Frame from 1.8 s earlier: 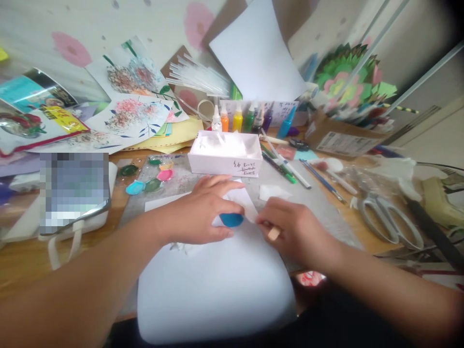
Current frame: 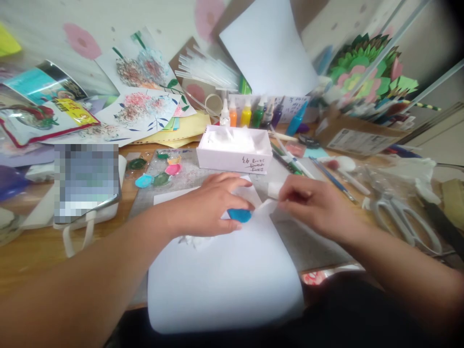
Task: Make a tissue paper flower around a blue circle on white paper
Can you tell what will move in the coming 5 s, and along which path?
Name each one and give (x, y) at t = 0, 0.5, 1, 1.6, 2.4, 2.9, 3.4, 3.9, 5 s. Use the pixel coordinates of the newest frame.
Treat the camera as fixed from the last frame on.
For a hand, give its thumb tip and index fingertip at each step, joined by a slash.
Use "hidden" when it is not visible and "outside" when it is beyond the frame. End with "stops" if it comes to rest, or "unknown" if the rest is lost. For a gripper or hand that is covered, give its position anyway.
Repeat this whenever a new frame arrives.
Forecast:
wooden stick: (299, 198) (288, 205) (288, 204) (304, 206) (291, 205) (280, 214) (290, 200) (292, 221) (298, 207)
small white tissue square: (264, 209) (272, 226) (271, 218) (277, 223) (266, 218) (253, 216) (257, 215) (257, 218) (260, 212)
right hand: (280, 204)/(282, 209) (283, 213)/(282, 219) (286, 210)/(277, 205) (295, 220)/(296, 222) (286, 180)/(274, 201) (263, 211)/(259, 207) (268, 199)/(263, 194) (268, 223)/(275, 221) (271, 210)/(280, 210)

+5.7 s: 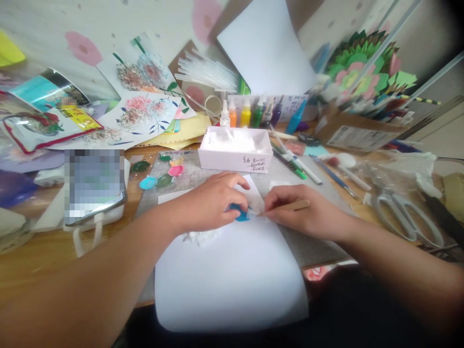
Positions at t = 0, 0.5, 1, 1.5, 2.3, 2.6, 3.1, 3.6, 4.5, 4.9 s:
white paper sheet with blue circle and tissue flower: (228, 260) (228, 260) (228, 260) (228, 260) (228, 260) (228, 260) (228, 260) (225, 269) (263, 276) (258, 242)
wooden stick: (290, 207) (285, 204) (291, 205) (289, 210) (288, 205) (276, 191) hidden hidden hidden hidden
small white tissue square: hidden hidden hidden hidden hidden hidden hidden (271, 197) (352, 206) (308, 209)
left hand: (235, 210)/(246, 217) (236, 216)/(257, 224) (232, 213)/(251, 218) (232, 212)/(249, 224) (239, 221)/(259, 216) (237, 187)/(249, 177) outside/(174, 318) (155, 341)/(202, 322) outside/(336, 336) outside/(406, 328)
right hand: (268, 216)/(270, 217) (263, 209)/(263, 211) (273, 211)/(273, 214) (270, 218)/(265, 219) (281, 227)/(276, 214) (283, 216)/(275, 216) (284, 232)/(274, 219) (273, 211)/(276, 210) (358, 200)/(355, 192) (312, 208)/(316, 199)

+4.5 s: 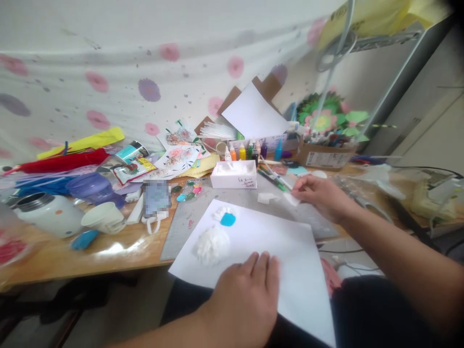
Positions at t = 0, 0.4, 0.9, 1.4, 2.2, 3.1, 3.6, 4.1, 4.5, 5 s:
white paper sheet with blue circle and tissue flower: (254, 259) (254, 240) (253, 245) (253, 245) (253, 245) (253, 245) (247, 252) stops
wooden stick: hidden hidden (231, 179) (239, 188) (226, 201) (226, 188) (228, 187) (230, 186) (250, 192) (270, 199)
small white tissue square: (291, 198) (268, 202) (227, 198) (221, 209) (219, 208) (220, 199) hidden hidden hidden hidden
left hand: (266, 288)/(276, 262) (327, 314)/(321, 262) (228, 199)/(226, 193) (217, 205)/(217, 206) (216, 208)/(219, 207) (224, 216)/(221, 200) (230, 215)/(221, 205) (230, 220)/(220, 208) (222, 208)/(220, 209) (226, 218)/(226, 210)
right hand: (289, 193)/(295, 191) (268, 200)/(273, 197) (234, 198)/(233, 197) (235, 191)/(233, 194) (222, 204)/(222, 209) (224, 183)/(227, 189) (220, 196)/(221, 201) (228, 178)/(233, 186) (272, 189)/(268, 191) (269, 198)/(267, 202)

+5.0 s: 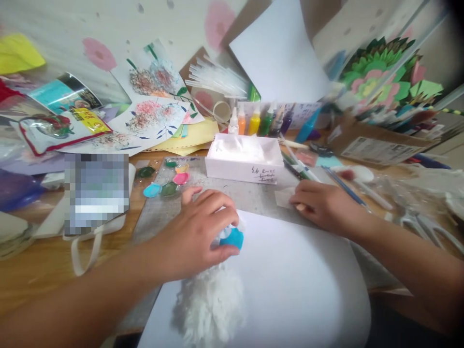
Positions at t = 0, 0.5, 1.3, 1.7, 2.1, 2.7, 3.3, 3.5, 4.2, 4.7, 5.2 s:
wooden stick: (300, 206) hidden hidden (239, 211) (244, 205) (239, 210) (271, 180) (325, 194) (274, 205) (246, 212) (243, 210)
small white tissue square: (285, 197) (287, 196) (253, 228) (227, 229) (228, 225) (224, 223) (227, 220) hidden hidden hidden hidden
small white tissue square: hidden hidden hidden hidden hidden hidden hidden (295, 199) (294, 191) (224, 232) (226, 225)
left hand: (233, 240)/(233, 227) (222, 219)/(220, 228) (216, 222)/(221, 230) (213, 218)/(215, 226) (221, 223)/(218, 225) (226, 223)/(217, 222) (230, 231)/(221, 222) (229, 235)/(223, 220) (222, 218)/(222, 224) (216, 219)/(220, 221) (226, 221)/(222, 218)
right hand: (299, 204)/(293, 209) (301, 195)/(297, 197) (259, 225)/(269, 226) (233, 223)/(240, 225) (232, 209)/(234, 217) (219, 215)/(229, 228) (265, 161)/(260, 189) (315, 166)/(313, 190) (294, 191)/(296, 194) (240, 222)/(242, 229) (240, 218)/(244, 225)

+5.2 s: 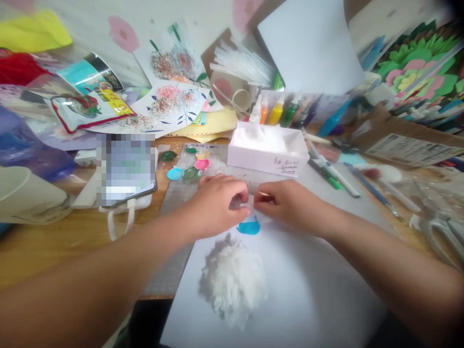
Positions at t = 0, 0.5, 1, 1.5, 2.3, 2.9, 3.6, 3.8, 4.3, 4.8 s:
wooden stick: (265, 198) (304, 193) (272, 199) (269, 192) (300, 203) (293, 212) (268, 194) (268, 190) (281, 192) (278, 197)
small white tissue square: hidden (286, 195) hidden hidden (265, 191) (252, 210) (247, 207) (246, 208) (254, 207) (251, 205)
left hand: (248, 207)/(244, 204) (243, 208)/(243, 205) (244, 210)/(239, 204) (241, 207)/(243, 205) (241, 203)/(240, 207) (240, 205)/(240, 207) (244, 212)/(240, 206) (253, 223)/(243, 203) (251, 202)/(245, 204) (249, 207)/(247, 202)
right hand: (262, 205)/(266, 212) (303, 171)/(290, 193) (252, 200)/(252, 214) (268, 175)/(268, 198) (283, 200)/(277, 204) (288, 190)/(277, 214) (251, 198)/(256, 215) (251, 196)/(254, 208) (278, 183)/(278, 196) (269, 192)/(271, 212)

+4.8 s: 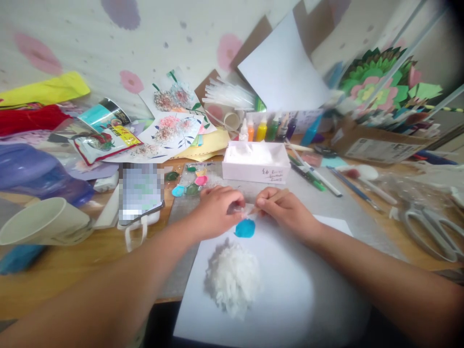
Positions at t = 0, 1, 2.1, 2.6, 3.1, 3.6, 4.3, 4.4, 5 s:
bunch of white tissue squares: hidden hidden (248, 153) (252, 149) (254, 146) (293, 150) (296, 188) stops
left hand: (244, 213)/(242, 209) (245, 214)/(240, 210) (242, 214)/(238, 212) (242, 213)/(238, 211) (243, 214)/(238, 211) (241, 211)/(237, 212) (237, 201)/(232, 206) (237, 201)/(234, 203) (247, 205)/(244, 196)
right hand: (257, 198)/(262, 215) (244, 160)/(256, 146) (255, 148)/(257, 144) (264, 140)/(268, 137) (267, 135)/(271, 133) (300, 147)/(302, 153) (314, 175)/(314, 178) (319, 168)/(319, 172) (248, 203)/(252, 211)

